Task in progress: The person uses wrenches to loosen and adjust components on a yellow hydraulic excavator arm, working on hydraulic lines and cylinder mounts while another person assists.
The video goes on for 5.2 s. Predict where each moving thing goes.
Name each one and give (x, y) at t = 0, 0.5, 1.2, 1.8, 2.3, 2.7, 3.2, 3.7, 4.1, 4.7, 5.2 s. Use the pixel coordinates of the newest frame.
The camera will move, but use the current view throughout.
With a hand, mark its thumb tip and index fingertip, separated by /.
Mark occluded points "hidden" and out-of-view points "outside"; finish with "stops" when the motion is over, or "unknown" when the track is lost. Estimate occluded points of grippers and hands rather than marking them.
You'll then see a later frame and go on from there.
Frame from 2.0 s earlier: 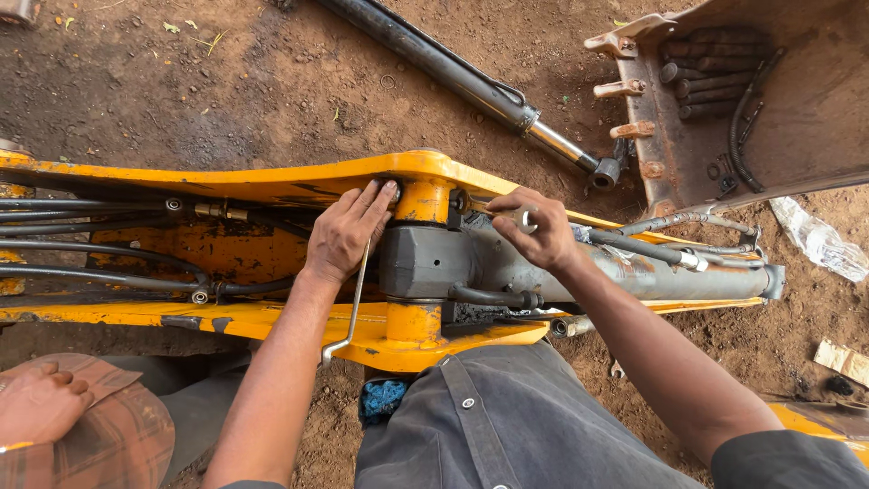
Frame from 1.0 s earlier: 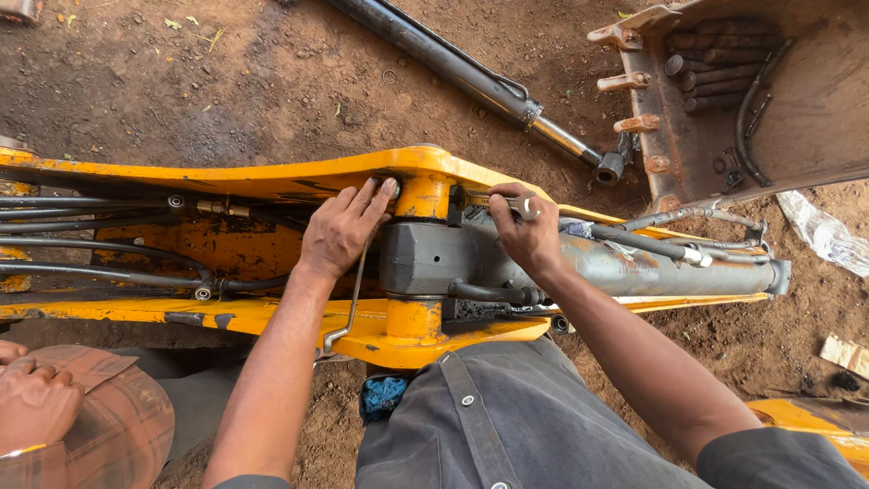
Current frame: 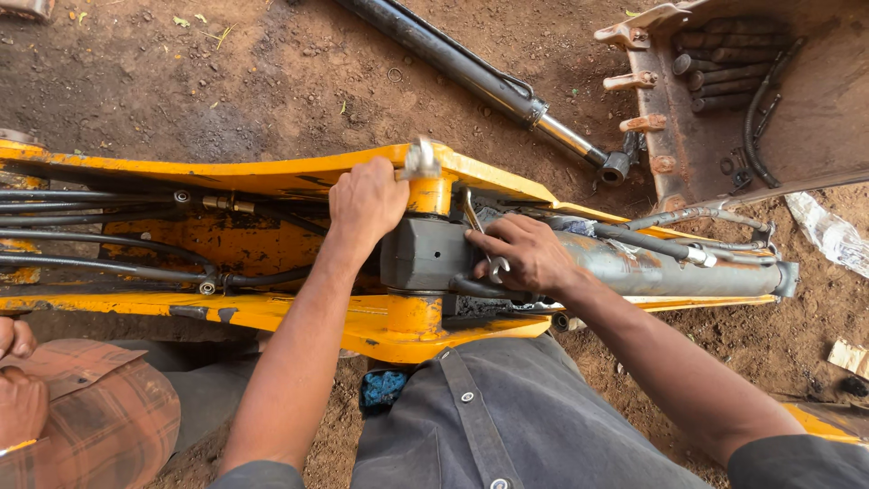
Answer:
long offset ring spanner: (405, 171) (377, 271) (361, 273) (398, 242) (389, 250) (368, 271) (385, 262) (394, 195) (365, 271) stops
open-ended steel wrench: (481, 234) (510, 206) (499, 211) (494, 221) (517, 213) (506, 204) (499, 208) (511, 224) (503, 199) (499, 204) (499, 209)
left hand: (401, 179)/(386, 182) (389, 198)/(391, 174) (385, 211)/(394, 175) (396, 189)/(387, 190) (393, 188)/(392, 175) (393, 205)/(390, 172) (394, 191)/(392, 180) (396, 204)/(393, 186) (388, 205)/(392, 172) (388, 205)/(393, 172) (389, 195)/(395, 172)
right hand: (477, 268)/(472, 236) (515, 211)/(509, 203) (488, 217)/(489, 203) (479, 238)/(477, 220) (512, 234)/(510, 219) (504, 212)/(502, 210) (486, 220)/(487, 210) (505, 240)/(503, 225) (499, 200)/(495, 194) (490, 206)/(492, 200) (485, 217)/(486, 208)

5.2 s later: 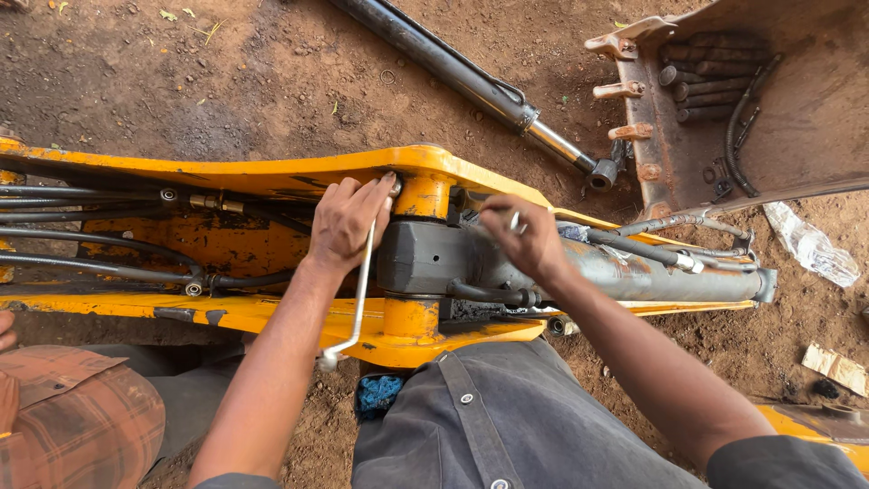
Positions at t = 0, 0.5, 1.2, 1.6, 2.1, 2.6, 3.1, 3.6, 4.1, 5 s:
long offset ring spanner: (364, 272) (384, 194) (359, 272) (353, 267) (351, 268) (402, 198) (366, 275) (361, 272) (350, 265) (410, 214)
open-ended steel wrench: (494, 213) (507, 236) (500, 200) (485, 214) (490, 204) (476, 238) (500, 206) (493, 203) (488, 185) (484, 223)
left hand: (385, 198)/(392, 175) (396, 182)/(382, 179) (388, 207)/(391, 173) (385, 210)/(395, 176) (384, 206)/(394, 175) (395, 189)/(392, 186) (389, 203)/(391, 173) (390, 205)/(393, 174) (378, 210)/(392, 177) (412, 176)/(389, 189)
right hand: (480, 221)/(481, 212) (499, 256)/(500, 240) (495, 203)/(493, 197) (478, 223)/(480, 210) (483, 208)/(485, 200) (477, 271)/(473, 245) (499, 212)/(499, 199) (490, 203)/(487, 195) (481, 177)/(481, 178) (472, 223)/(470, 213)

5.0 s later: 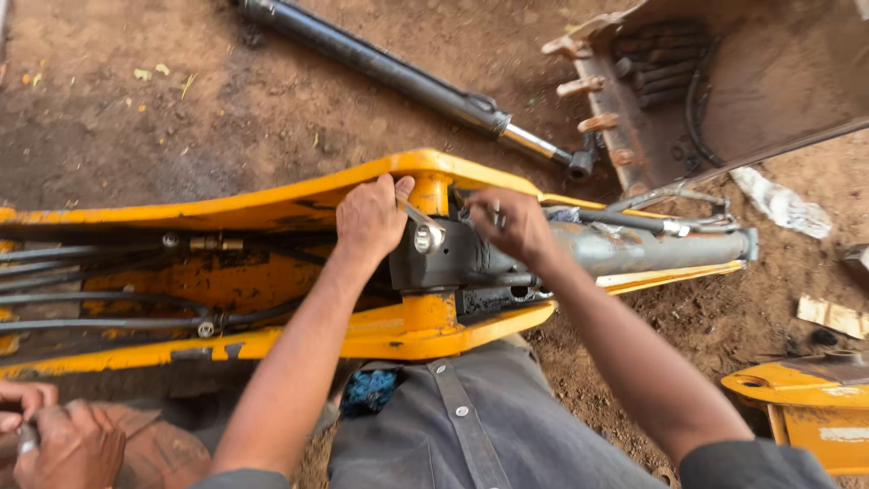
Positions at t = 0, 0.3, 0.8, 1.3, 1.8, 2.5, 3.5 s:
long offset ring spanner: (413, 215) (420, 151) (379, 278) (378, 277) (377, 281) (370, 273) (415, 178)
open-ended steel wrench: (483, 211) (473, 225) (491, 193) (473, 183) (472, 177) (473, 166) (522, 200)
left hand: (410, 178)/(389, 195) (409, 172)/(395, 180) (398, 207)/(391, 182) (402, 208)/(393, 181) (401, 210)/(393, 182) (398, 219)/(396, 181) (406, 185)/(394, 193)
right hand: (472, 212)/(469, 204) (473, 248)/(470, 228) (492, 186)/(491, 184) (460, 179)/(464, 178) (463, 176)/(466, 176) (463, 169)/(468, 167) (526, 203)/(518, 196)

